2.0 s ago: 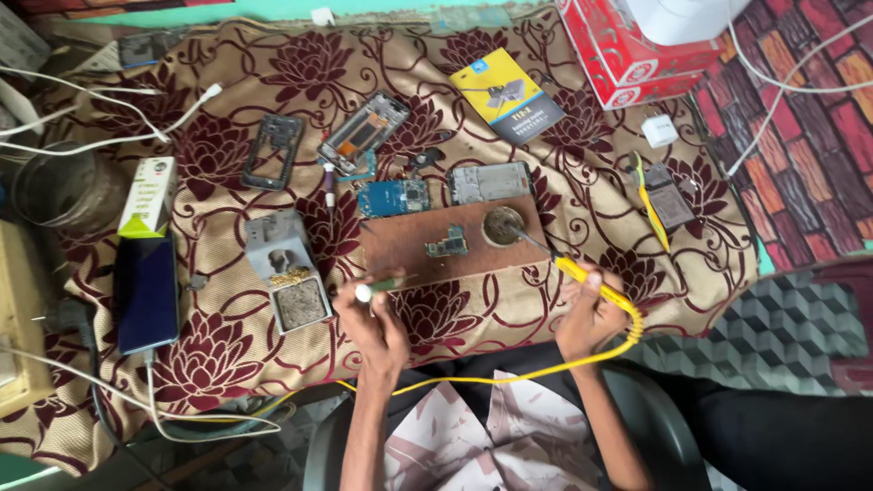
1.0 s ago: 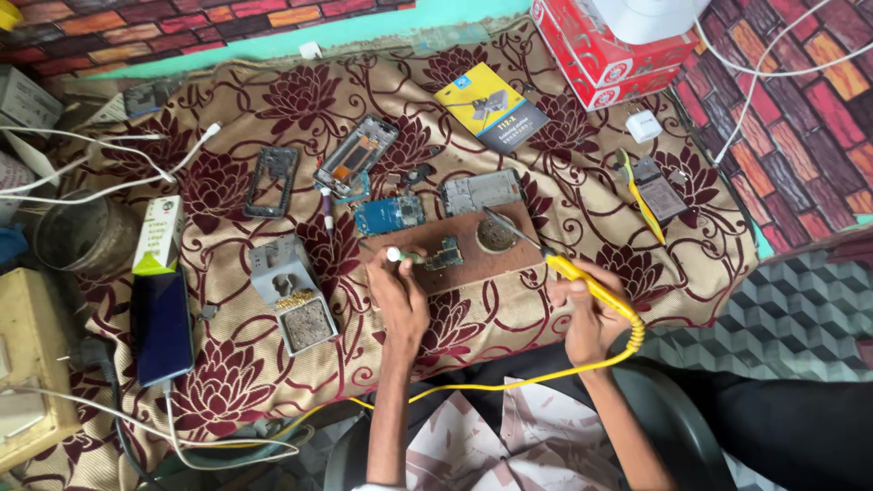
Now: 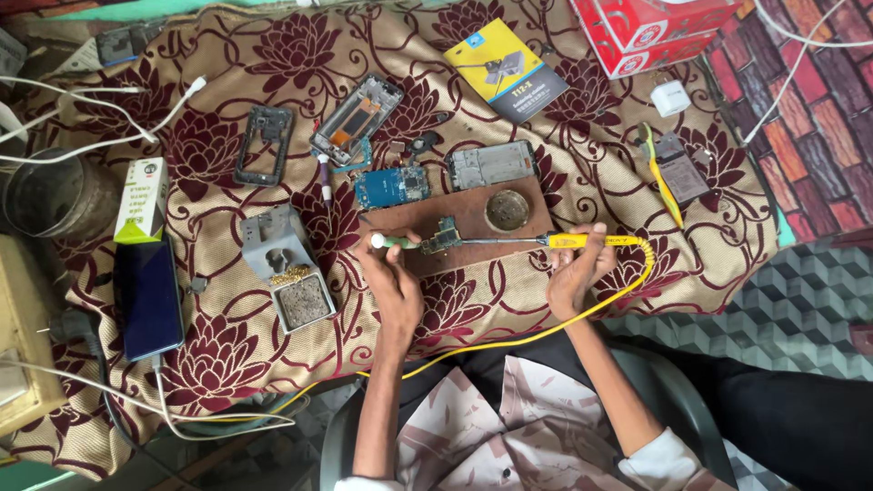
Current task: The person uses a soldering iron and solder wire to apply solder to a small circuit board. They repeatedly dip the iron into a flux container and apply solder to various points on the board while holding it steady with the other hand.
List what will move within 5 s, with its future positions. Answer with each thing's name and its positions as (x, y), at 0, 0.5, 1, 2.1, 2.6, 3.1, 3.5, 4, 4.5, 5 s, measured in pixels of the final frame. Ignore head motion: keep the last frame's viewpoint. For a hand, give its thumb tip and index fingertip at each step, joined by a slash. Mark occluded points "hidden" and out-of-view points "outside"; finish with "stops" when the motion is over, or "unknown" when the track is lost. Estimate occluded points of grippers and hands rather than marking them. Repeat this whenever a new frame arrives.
yellow soldering iron: (563, 240) (557, 248) (557, 250) (515, 242) (583, 255) (575, 241) (590, 245) (579, 256) (553, 257) (565, 261)
right hand: (607, 224)/(577, 233) (596, 235)/(569, 243) (593, 237)/(569, 245) (493, 234)/(509, 241) (605, 245)/(599, 258) (593, 230)/(585, 241) (610, 239)/(600, 238) (601, 255)/(587, 255) (570, 249)/(564, 258) (583, 248)/(581, 255)

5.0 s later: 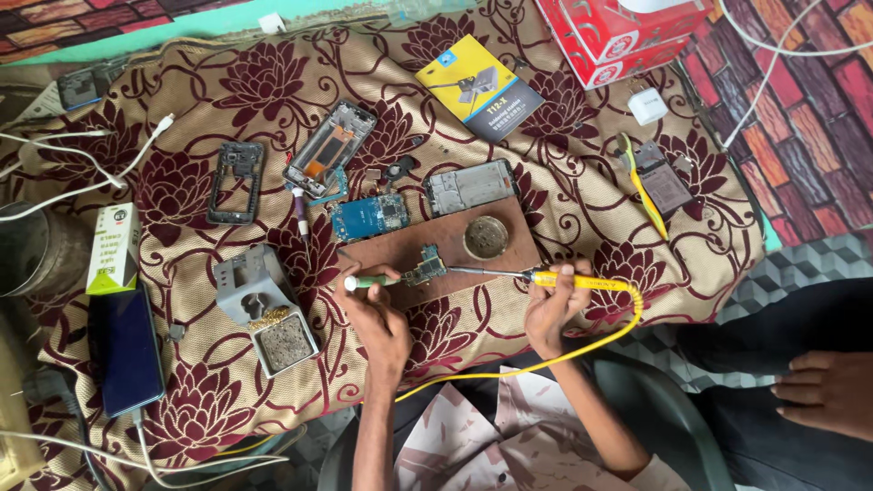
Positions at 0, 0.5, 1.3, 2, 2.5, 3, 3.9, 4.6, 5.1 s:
yellow soldering iron: (550, 278) (538, 284) (521, 291) (507, 277) (535, 296) (541, 280) (542, 288) (519, 280) (503, 274)
right hand: (566, 265)/(565, 272) (555, 276)/(550, 281) (516, 284)/(528, 292) (497, 258)/(508, 277) (543, 285)/(549, 290) (567, 267)/(559, 265) (562, 275)/(553, 283) (526, 263)/(535, 280) (497, 256)/(513, 277)

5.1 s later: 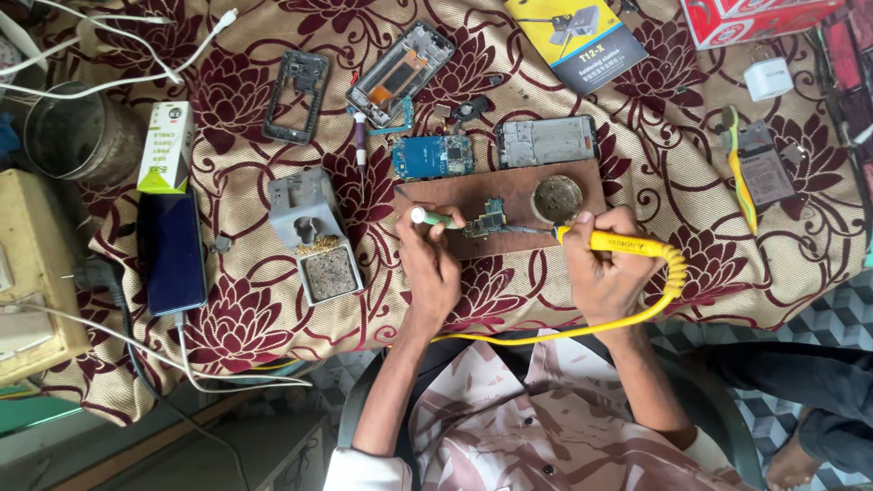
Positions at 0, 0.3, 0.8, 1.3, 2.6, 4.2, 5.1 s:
yellow soldering iron: (580, 237) (568, 240) (570, 239) (573, 232) (564, 198) (564, 232) (567, 248)
green screwdriver with white cap: (435, 220) (437, 217) (436, 216) (437, 215) hidden hidden (382, 211)
left hand: (433, 238)/(427, 205) (430, 230)/(432, 203) (433, 232)/(429, 201) (432, 230)/(430, 202) outside outside/(173, 478) (373, 204)/(388, 194)
right hand: (576, 217)/(591, 242) (561, 220)/(577, 247) (561, 222)/(573, 243) (554, 209)/(568, 238) (536, 183)/(552, 203) (541, 210)/(556, 235) (545, 221)/(563, 251)

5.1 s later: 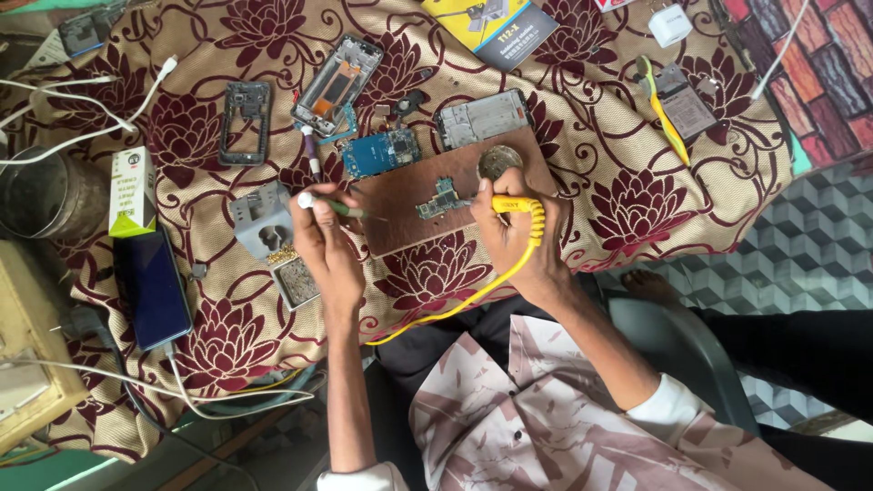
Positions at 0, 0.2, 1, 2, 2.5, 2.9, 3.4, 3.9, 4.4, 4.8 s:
yellow soldering iron: (503, 203) (505, 200) (514, 203) (549, 209) (538, 204) (536, 208) (566, 192) (588, 199) (571, 211) (595, 206)
green screwdriver with white cap: (334, 206) (351, 207) (390, 192) (379, 199) (421, 196) (410, 194) (396, 195) (398, 203) stops
left hand: (323, 200)/(337, 190) (350, 202)/(362, 195) (384, 186)/(394, 177) (374, 194)/(385, 186) (408, 214)/(421, 193) (402, 190)/(416, 189) (391, 193)/(400, 189) (394, 202)/(400, 197) (399, 205)/(401, 200) (401, 204)/(403, 201)
right hand: (479, 184)/(501, 207) (483, 181)/(503, 204) (493, 186)/(511, 204) (563, 189)/(566, 209) (535, 185)/(544, 205) (535, 188)/(543, 207) (585, 182)/(578, 190) (616, 182)/(592, 193) (594, 194)/(575, 208) (622, 196)/(603, 204)

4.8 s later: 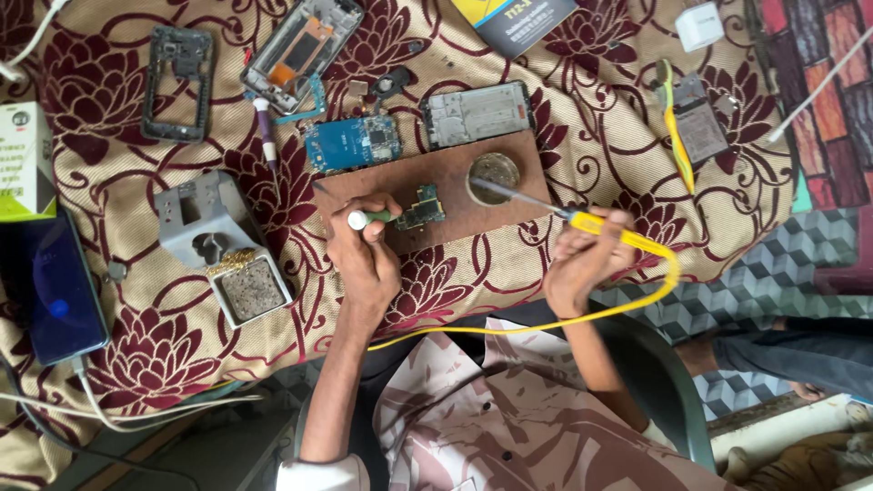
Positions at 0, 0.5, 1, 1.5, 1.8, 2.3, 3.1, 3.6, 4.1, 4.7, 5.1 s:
yellow soldering iron: (587, 222) (590, 230) (581, 217) (580, 219) (597, 218) (564, 216) (551, 224) (556, 226) (554, 212) (543, 223) (544, 220)
right hand: (617, 217)/(595, 220) (623, 223)/(604, 226) (605, 210)/(592, 213) (611, 210)/(595, 215) (631, 208)/(609, 209) (591, 203)/(570, 212) (575, 208)/(557, 220) (582, 210)/(564, 221) (578, 211)/(558, 206) (566, 215)/(546, 217) (569, 214)/(549, 218)

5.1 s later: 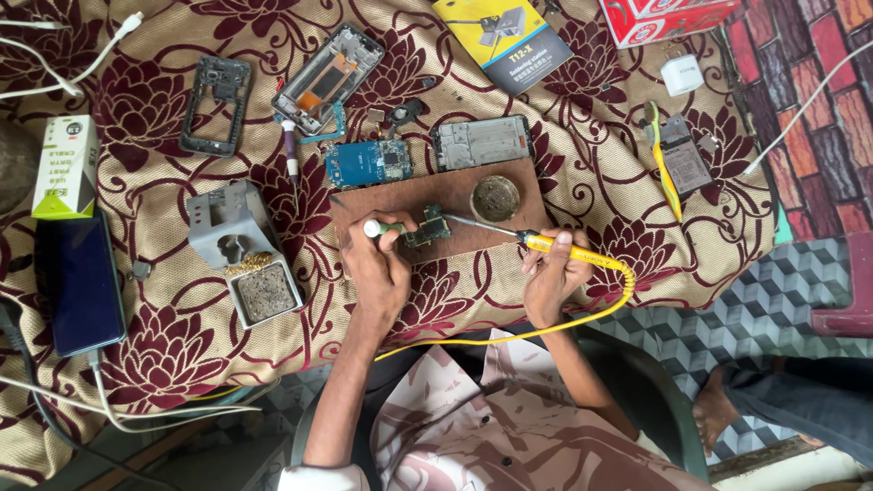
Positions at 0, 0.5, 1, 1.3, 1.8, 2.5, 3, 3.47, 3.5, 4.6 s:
yellow soldering iron: (542, 243) (541, 244) (542, 248) (545, 245) (541, 244) (518, 223) (499, 177) (516, 171) (515, 176) (570, 228)
right hand: (565, 237)/(546, 241) (560, 236)/(545, 241) (565, 240)/(552, 247) (573, 236)/(554, 242) (562, 234)/(547, 244) (497, 206)/(515, 231) (469, 170)/(494, 190) (482, 167)/(504, 182) (483, 170)/(504, 185) (591, 217)/(582, 228)

